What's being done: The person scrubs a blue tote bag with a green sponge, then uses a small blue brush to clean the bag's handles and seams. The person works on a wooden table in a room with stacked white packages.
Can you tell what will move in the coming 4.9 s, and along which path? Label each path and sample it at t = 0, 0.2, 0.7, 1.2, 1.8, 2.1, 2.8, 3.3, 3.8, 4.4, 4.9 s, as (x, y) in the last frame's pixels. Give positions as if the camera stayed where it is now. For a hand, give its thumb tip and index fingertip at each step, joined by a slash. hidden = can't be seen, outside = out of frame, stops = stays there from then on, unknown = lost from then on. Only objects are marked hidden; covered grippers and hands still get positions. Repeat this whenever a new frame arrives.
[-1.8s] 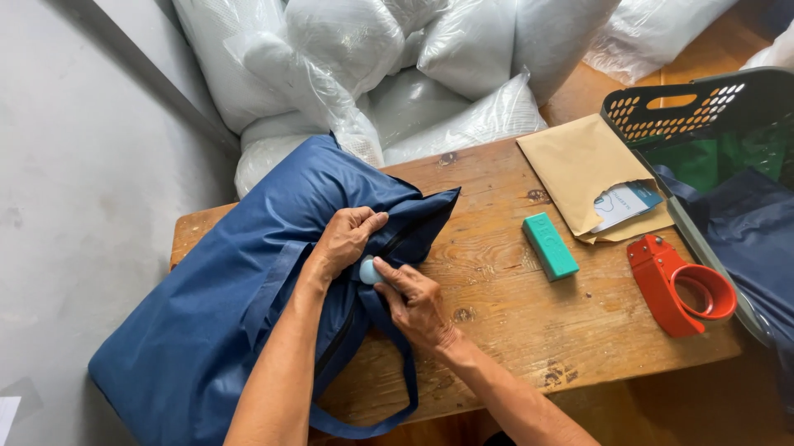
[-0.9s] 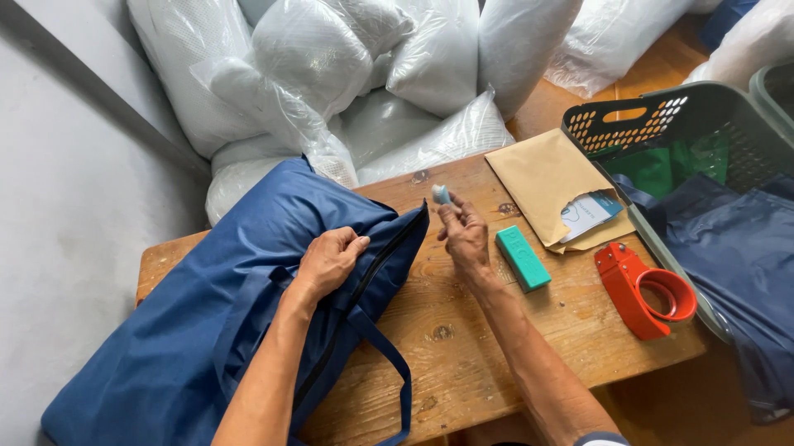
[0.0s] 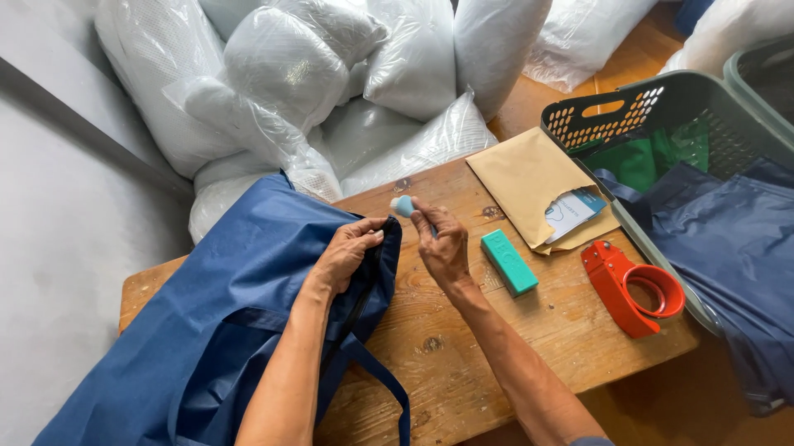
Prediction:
stuffed navy blue tote bag: (223, 328) (222, 328) (221, 332) (206, 341) (205, 346) (215, 351) (232, 370) (286, 323) (296, 312) stops
small light blue brush: (408, 209) (407, 220) (377, 277) (376, 280) outside (477, 312) (422, 247) (489, 305) (529, 281) (536, 193) (475, 242)
green rectangular sponge block: (509, 261) (509, 261) (509, 261) (509, 261) (509, 261) (509, 261) (509, 261) (509, 261) (509, 261) (530, 176) (534, 188)
left hand: (384, 232)/(392, 220) (382, 233)/(388, 221) (378, 231)/(381, 220) (385, 225)/(379, 218) (391, 240)/(381, 228) (329, 334)/(339, 309) outside/(150, 442) (267, 378)/(191, 341) (278, 389)/(216, 333) (199, 369)/(148, 342) (162, 371)/(156, 369)
right hand: (412, 211)/(411, 198) (410, 220)/(409, 212) (380, 280)/(374, 268) (379, 285)/(372, 269) outside (471, 330)/(443, 320) (421, 261)/(423, 257) (482, 312)/(488, 316) (519, 282)/(528, 281) (531, 198)/(553, 193) (465, 260)/(466, 255)

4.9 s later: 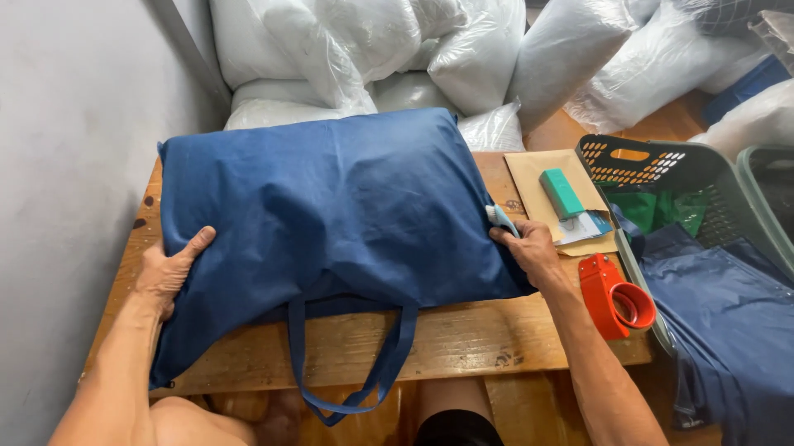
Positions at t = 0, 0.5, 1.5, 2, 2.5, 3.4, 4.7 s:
stuffed navy blue tote bag: (333, 223) (372, 216) (368, 221) (371, 221) (364, 222) (359, 225) (370, 211)
small light blue brush: (502, 219) (557, 231) hidden hidden hidden (343, 340) (336, 294)
left hand: (213, 229)/(194, 232) (248, 220)/(172, 216) (356, 348)/(339, 354) (357, 352)/(337, 338) (357, 353)/(338, 326) (338, 343)/(335, 321) (341, 298)/(336, 284)
right hand: (489, 231)/(490, 229) (547, 236)/(563, 241) unknown

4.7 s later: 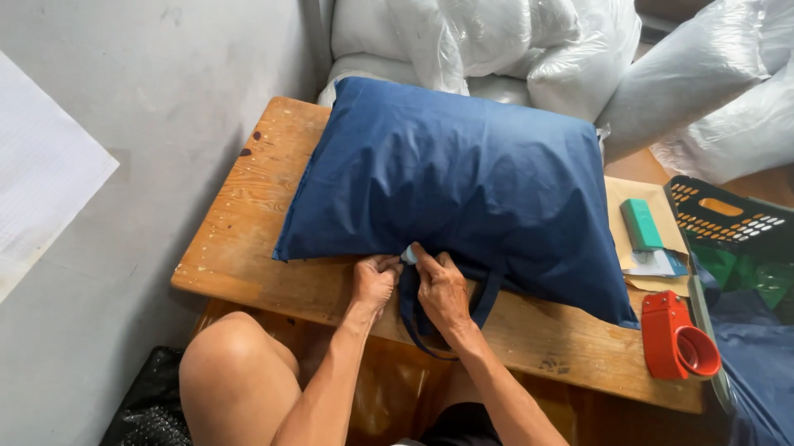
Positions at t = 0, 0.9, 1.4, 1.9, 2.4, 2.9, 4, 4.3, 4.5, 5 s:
small light blue brush: (412, 256) (409, 282) (412, 258) (406, 258) (414, 307) (409, 295) (408, 291) (417, 313) (422, 317) (428, 331)
left hand: (406, 265)/(403, 252) (409, 255)/(404, 254) (404, 254)/(402, 256) (400, 262)/(400, 256) (405, 255)/(401, 254) (403, 253)/(402, 253) (402, 268)/(394, 261) (402, 273)/(400, 263) (402, 281)/(399, 264) (407, 275)/(397, 267)
right hand: (422, 263)/(410, 247) (416, 288)/(406, 280) (421, 267)/(414, 249) (415, 265)/(406, 247) (425, 311)/(413, 302) (420, 307)/(408, 291) (419, 306)/(406, 288) (434, 327)/(419, 309) (436, 317)/(422, 306) (453, 344)/(427, 323)

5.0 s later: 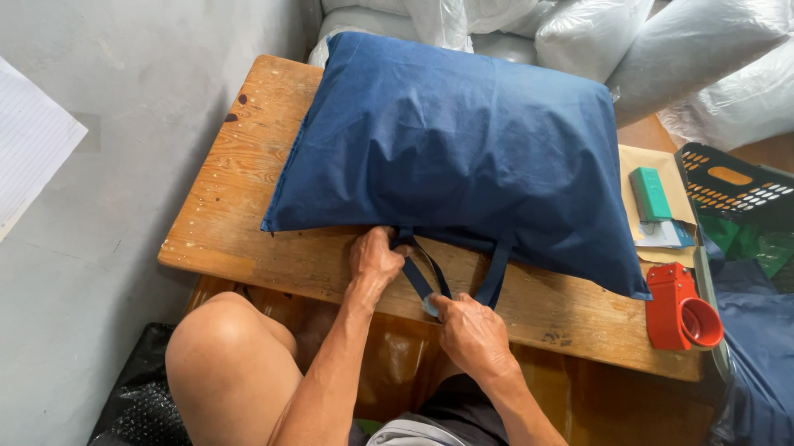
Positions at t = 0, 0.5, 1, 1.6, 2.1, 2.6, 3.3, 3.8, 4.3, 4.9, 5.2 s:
small light blue brush: (433, 306) (439, 303) (443, 296) (450, 291) (458, 284) (461, 289) (487, 294) (487, 293) (441, 301) (455, 299) (434, 307)
left hand: (410, 248)/(399, 241) (404, 247)/(394, 241) (417, 278)/(431, 272) (417, 276)/(421, 275) (418, 279)/(421, 277) (417, 279)/(422, 276) (472, 292)/(457, 287) (467, 300)/(462, 289) (428, 309)/(423, 302) (419, 312)/(419, 305) (417, 312)/(417, 307)
right hand: (458, 319)/(431, 297) (463, 329)/(442, 293) (469, 316)/(450, 284) (463, 306)/(449, 288) (472, 297)/(460, 278) (476, 303)/(463, 284) (498, 309)/(491, 288) (495, 309)/(490, 287) (455, 316)/(448, 292) (468, 313)/(457, 291) (451, 314)/(438, 296)

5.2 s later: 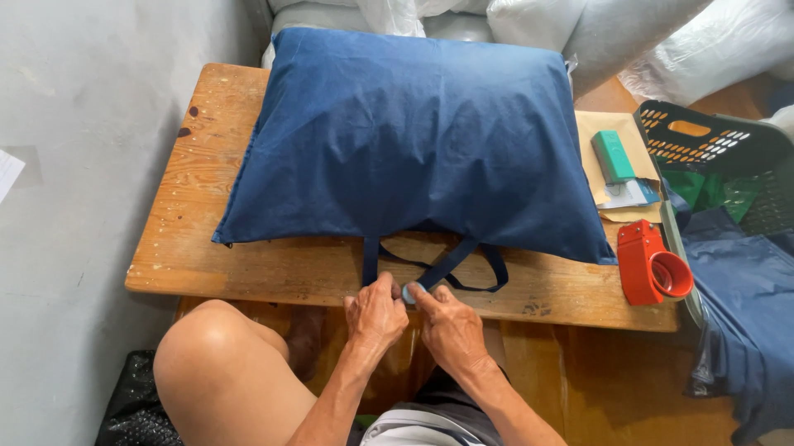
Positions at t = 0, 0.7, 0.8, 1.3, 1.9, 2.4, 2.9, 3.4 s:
stuffed navy blue tote bag: (416, 144) (411, 148) (412, 148) (409, 149) (410, 147) (426, 147) (444, 135) (423, 135)
small light blue brush: (411, 295) (456, 253) (443, 265) (454, 246) (461, 233) (507, 260) (499, 259) (487, 197)
left hand: (395, 303)/(395, 298) (392, 307)/(410, 299) (393, 308)/(413, 297) (393, 309)/(416, 296) (395, 310)/(416, 297) (433, 338)/(419, 315) (422, 126)/(417, 132) (415, 105)/(421, 109)
right hand: (428, 300)/(413, 284) (472, 273)/(455, 246) (462, 282)/(446, 256) (467, 256)/(451, 237) (465, 247)/(456, 230) (503, 272)/(507, 246) (502, 273)/(505, 253) (495, 219)/(497, 189)

